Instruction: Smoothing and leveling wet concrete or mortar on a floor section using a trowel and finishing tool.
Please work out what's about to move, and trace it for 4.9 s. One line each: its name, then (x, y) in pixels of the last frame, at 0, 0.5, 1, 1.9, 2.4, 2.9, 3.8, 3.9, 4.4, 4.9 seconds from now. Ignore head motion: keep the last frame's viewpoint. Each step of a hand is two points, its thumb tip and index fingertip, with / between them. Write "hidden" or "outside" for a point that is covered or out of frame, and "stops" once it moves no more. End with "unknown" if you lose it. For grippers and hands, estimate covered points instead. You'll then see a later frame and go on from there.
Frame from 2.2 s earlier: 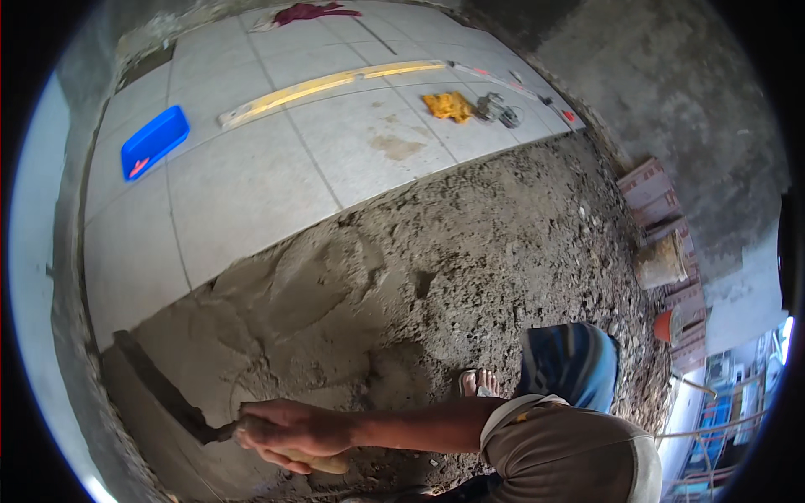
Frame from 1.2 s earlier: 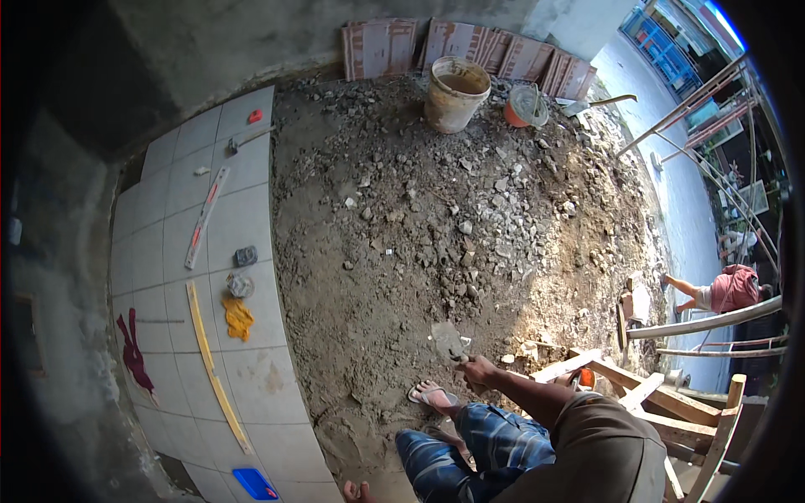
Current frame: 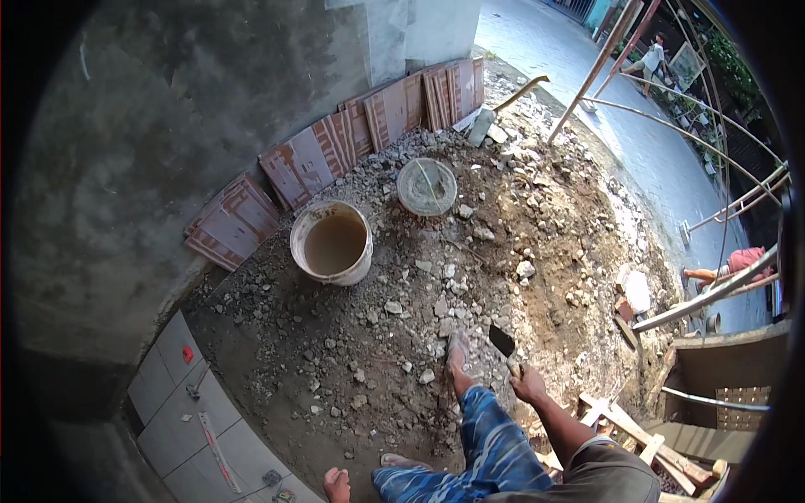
wooden-handled trowel: (506, 347) (480, 223) (473, 168) (481, 129) (492, 128) (508, 134) (456, 189) (438, 208) (391, 326) (442, 388)
rectangular finishing float with black handle: (481, 127) (481, 127) (481, 127) (481, 127) (490, 141) (540, 139) (494, 179) (478, 195) (443, 309) (482, 398)
small orange mortar bucket: (426, 187) (426, 187) (426, 187) (426, 184) (425, 181) (451, 198) (533, 380) (531, 393) (522, 404) (523, 401)
left hand: (345, 470)/(336, 466) (402, 378)/(389, 381) (435, 205)/(418, 206) (428, 191)/(436, 199) (438, 183)/(450, 190) (451, 188)/(465, 203) (529, 394)/(534, 386) (534, 405)/(538, 397) (547, 417)/(544, 407) (487, 377)/(486, 373)
right hand: (511, 376)/(518, 367) (493, 234)/(494, 228) (483, 170)/(486, 156) (489, 135)/(493, 134) (506, 134)/(509, 131) (530, 132)/(523, 126) (485, 172)/(465, 174) (469, 182)/(452, 185) (429, 293)/(408, 296) (475, 371)/(471, 367)

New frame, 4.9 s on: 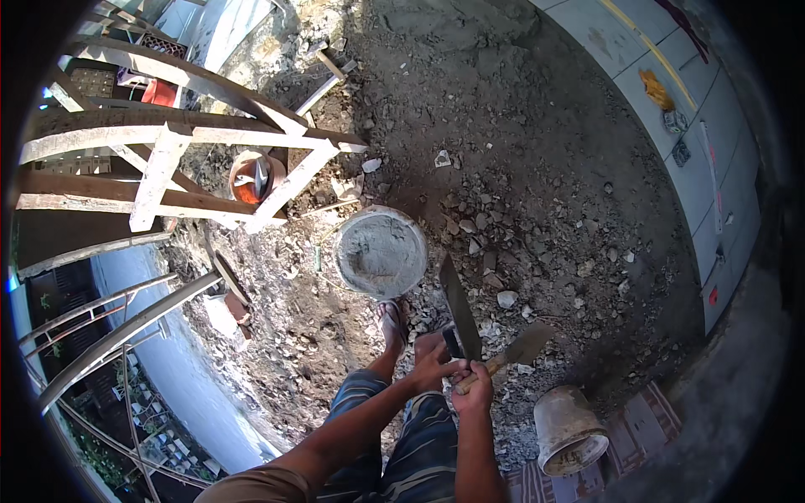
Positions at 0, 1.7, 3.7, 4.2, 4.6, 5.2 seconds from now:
wooden-handled trowel: (518, 350) (472, 183) hidden hidden hidden hidden
rectangular finishing float with black handle: (459, 312) (484, 244) (499, 19) outside outside outside
left hand: (458, 358)/(450, 340) (429, 298)/(405, 252) outside (343, 12)/(338, 14) (344, 2)/(342, 5) (346, 3)/(344, 6)
right hand: (472, 363)/(475, 364) (507, 277)/(515, 261) (504, 22)/(512, 38) outside outside outside

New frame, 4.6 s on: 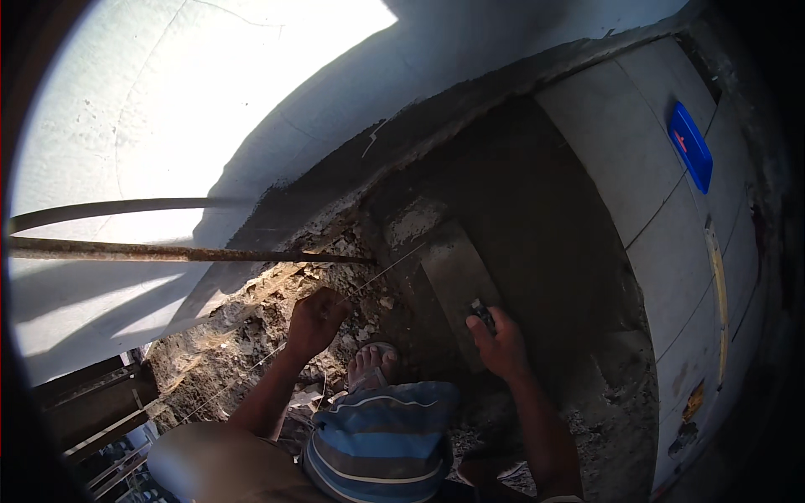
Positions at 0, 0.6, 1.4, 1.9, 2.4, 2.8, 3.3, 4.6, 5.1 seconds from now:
rectangular finishing float with black handle: (464, 293) (416, 260) (425, 262) (493, 291) (503, 275) (479, 249) (464, 191) (491, 176) (473, 173)
thin guide string: (369, 282) (374, 291) (376, 289) (379, 282) (381, 270) (379, 272) (375, 252) (383, 246) (380, 244)
left hand: (348, 307)/(343, 306) (352, 313)/(349, 312) (355, 312)/(351, 313) (356, 308)/(350, 310) (350, 302)/(343, 303) (349, 302)/(344, 303) (339, 296)/(335, 296) (335, 291)/(332, 295) (326, 289)/(323, 295)
right hand: (470, 319)/(478, 326) (417, 278)/(435, 276) (423, 290)/(442, 290) (488, 310)/(486, 323) (500, 287)/(497, 301) (476, 261)/(468, 276) (451, 195)/(446, 201) (485, 184)/(479, 187) (455, 183)/(453, 178)

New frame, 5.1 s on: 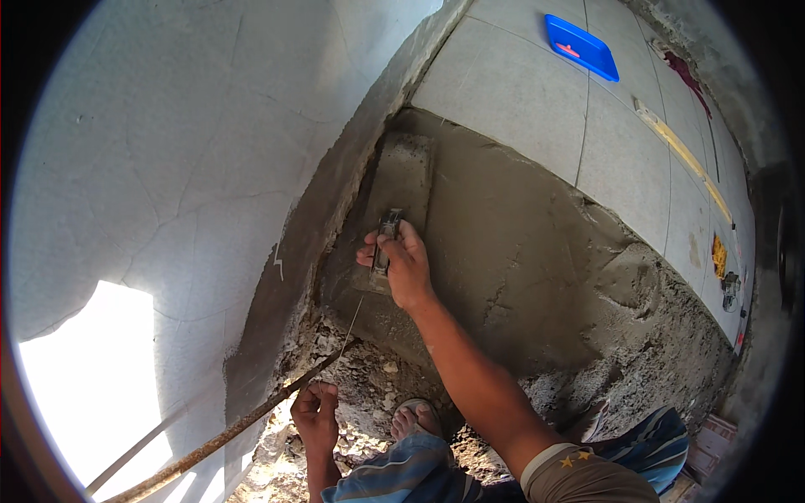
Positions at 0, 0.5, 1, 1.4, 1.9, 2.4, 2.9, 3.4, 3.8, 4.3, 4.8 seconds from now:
rectangular finishing float with black handle: (394, 214) (385, 205) (431, 211) (412, 189) (472, 217) (462, 204) (510, 227) (550, 265) (451, 219) (469, 175) (500, 157)
left hand: (331, 388)/(332, 394) (327, 385)/(327, 391) (338, 388)/(335, 393) (329, 380)/(328, 386) (344, 378)/(343, 382) (345, 372)/(344, 376) (352, 369)/(349, 375) (350, 368)/(347, 373) (343, 369)/(342, 375) (346, 375)/(345, 379) (348, 376)/(346, 380)
right hand: (383, 233)/(379, 229) (359, 221)/(362, 219) (407, 225)/(411, 225) (385, 196)/(389, 197) (448, 223)/(451, 222) (441, 205)/(441, 206) (491, 230)/(490, 230) (529, 276)/(529, 277) (447, 226)/(446, 232) (474, 166)/(474, 161) (505, 136)/(510, 145)

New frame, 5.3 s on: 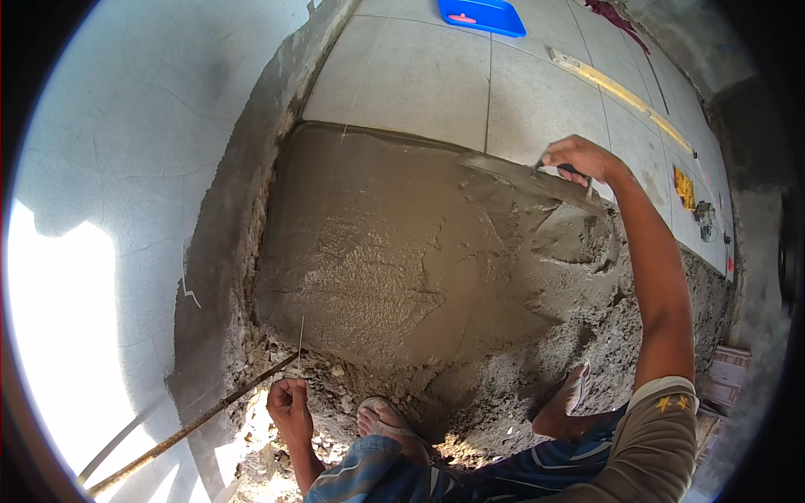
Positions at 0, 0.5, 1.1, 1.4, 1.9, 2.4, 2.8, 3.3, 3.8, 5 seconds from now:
rectangular finishing float with black handle: (535, 182) (501, 206) (439, 234) (400, 167) (402, 299) (404, 317) (386, 284) (425, 276) (418, 270) (477, 285)
thin guide string: (301, 333) (295, 336) (295, 333) (291, 334) (291, 340) (287, 348) (293, 345) (306, 348) (323, 342) (312, 334)
left hand: (298, 382)/(299, 387) (293, 378)/(294, 386) (295, 378)/(296, 385) (294, 378)/(295, 385) (297, 377)/(298, 381) (296, 377)/(297, 381) (301, 378)/(302, 379) (319, 381)/(312, 378) (332, 390)/(322, 385) (307, 381)/(304, 383)
right hand: (547, 161)/(553, 172) (512, 204)/(515, 192) (454, 233)/(460, 214) (408, 169)/(420, 158) (422, 313)/(428, 289) (421, 349)/(430, 329) (397, 304)/(410, 289) (435, 295)/(438, 303) (426, 284)/(428, 294) (462, 302)/(464, 310)

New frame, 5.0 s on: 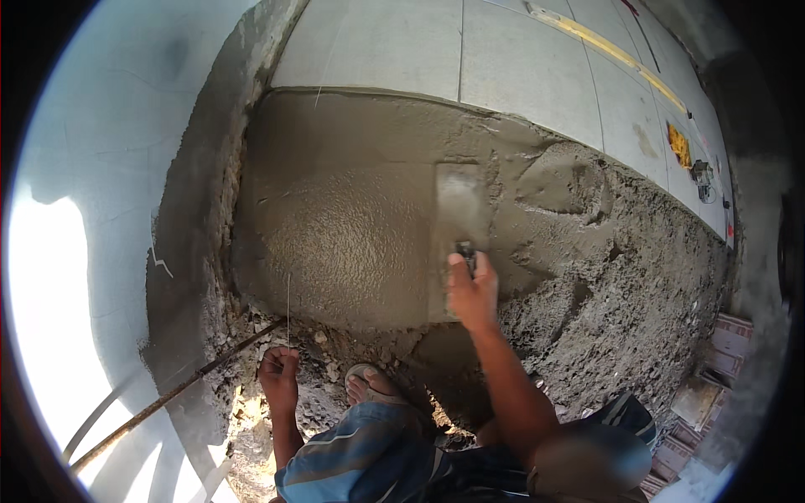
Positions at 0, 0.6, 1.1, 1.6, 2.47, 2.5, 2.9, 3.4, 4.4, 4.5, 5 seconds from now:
rectangular finishing float with black handle: (459, 239) (486, 239) (394, 226) (364, 206) (399, 196) (410, 199) (527, 225) (492, 220) (601, 152) (620, 167) (607, 230)
thin guide string: (288, 298) (300, 304) (303, 256) stops
left hand: (292, 351)/(290, 353) (308, 358)/(296, 352) (304, 377)/(264, 370) (397, 377)/(390, 369) (398, 366)/(392, 364) (398, 366)/(391, 363) (396, 364)/(390, 361) (392, 361)/(385, 359) stops
right hand: (444, 257)/(448, 266) (503, 257)/(500, 273) (398, 235)/(401, 251) (353, 214)/(360, 227) (378, 211)/(389, 220) (391, 212)/(401, 222) (528, 226)/(522, 240) (511, 203)/(503, 224) (601, 127)/(612, 143) (616, 143)/(625, 159) (613, 230)/(612, 237)

